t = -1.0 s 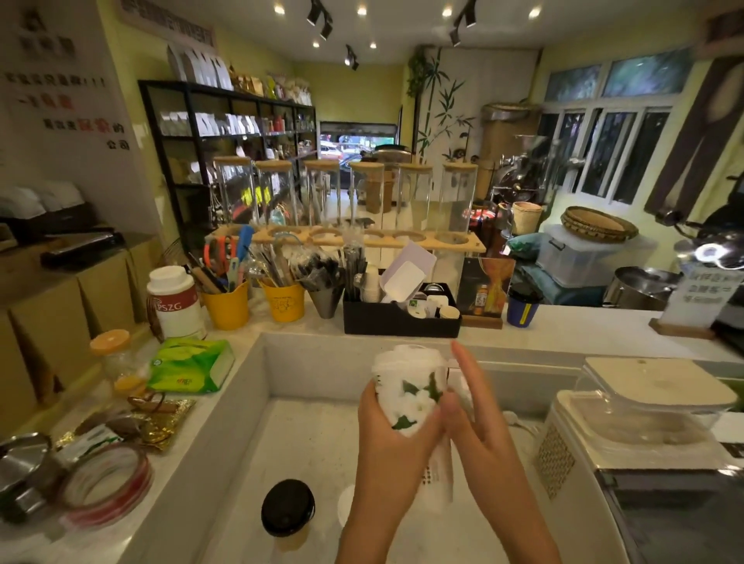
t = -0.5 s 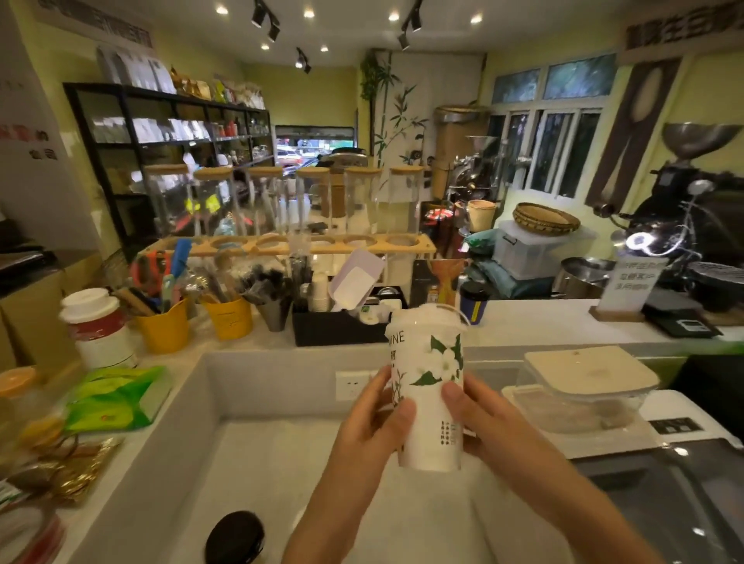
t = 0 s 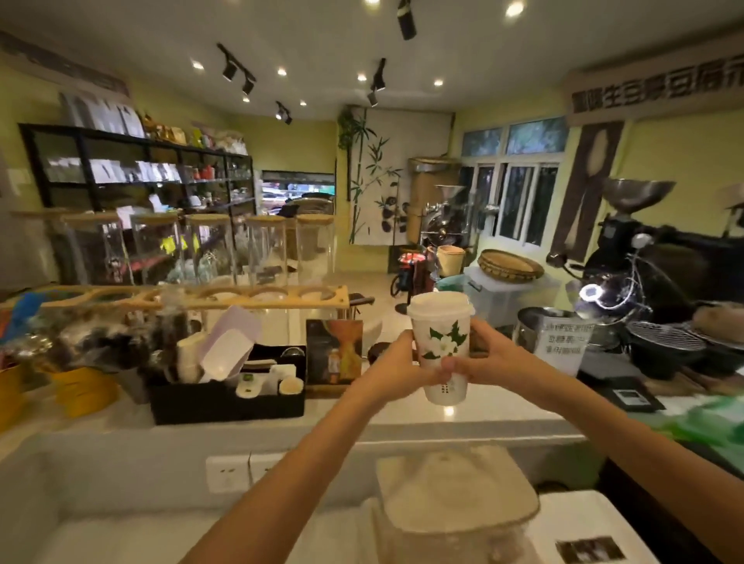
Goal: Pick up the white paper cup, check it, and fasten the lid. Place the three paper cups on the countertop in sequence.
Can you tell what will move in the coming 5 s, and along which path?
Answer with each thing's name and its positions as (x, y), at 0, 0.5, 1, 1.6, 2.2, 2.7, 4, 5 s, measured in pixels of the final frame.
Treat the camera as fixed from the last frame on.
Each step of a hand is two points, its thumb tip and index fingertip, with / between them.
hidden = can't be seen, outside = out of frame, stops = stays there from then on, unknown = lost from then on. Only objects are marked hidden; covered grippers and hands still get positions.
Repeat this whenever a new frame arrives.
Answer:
white paper cup with flower print: (442, 347) (429, 354) (432, 360) stops
blue paper cup with white lid: outside outside outside outside outside outside (443, 328) (476, 365)
left hand: (456, 376)/(434, 334) (436, 374)/(423, 358) (437, 390)/(425, 374) (433, 389)/(420, 383) (331, 377)/(324, 396) outside (448, 337)/(420, 307) (485, 383)/(460, 364)
right hand: (438, 364)/(443, 319) (426, 373)/(436, 341) (430, 380)/(437, 358) (433, 386)/(440, 364) (405, 371)/(402, 383) outside (459, 329)/(447, 303) (484, 380)/(481, 353)

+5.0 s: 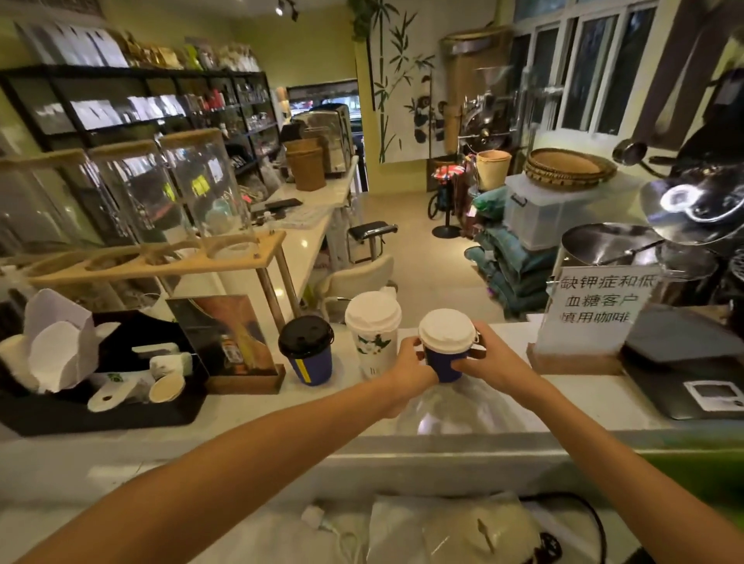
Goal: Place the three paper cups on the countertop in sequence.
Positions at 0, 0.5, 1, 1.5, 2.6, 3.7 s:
brown paper cup with black lid: outside outside outside outside (35, 474) (510, 337)
left hand: (452, 376)/(423, 342) (361, 375)/(359, 405) outside outside (47, 499)/(51, 357) (520, 357)/(507, 324)
right hand: (455, 368)/(458, 323) (477, 369)/(469, 394) outside outside (77, 474)/(162, 303) (516, 356)/(537, 302)

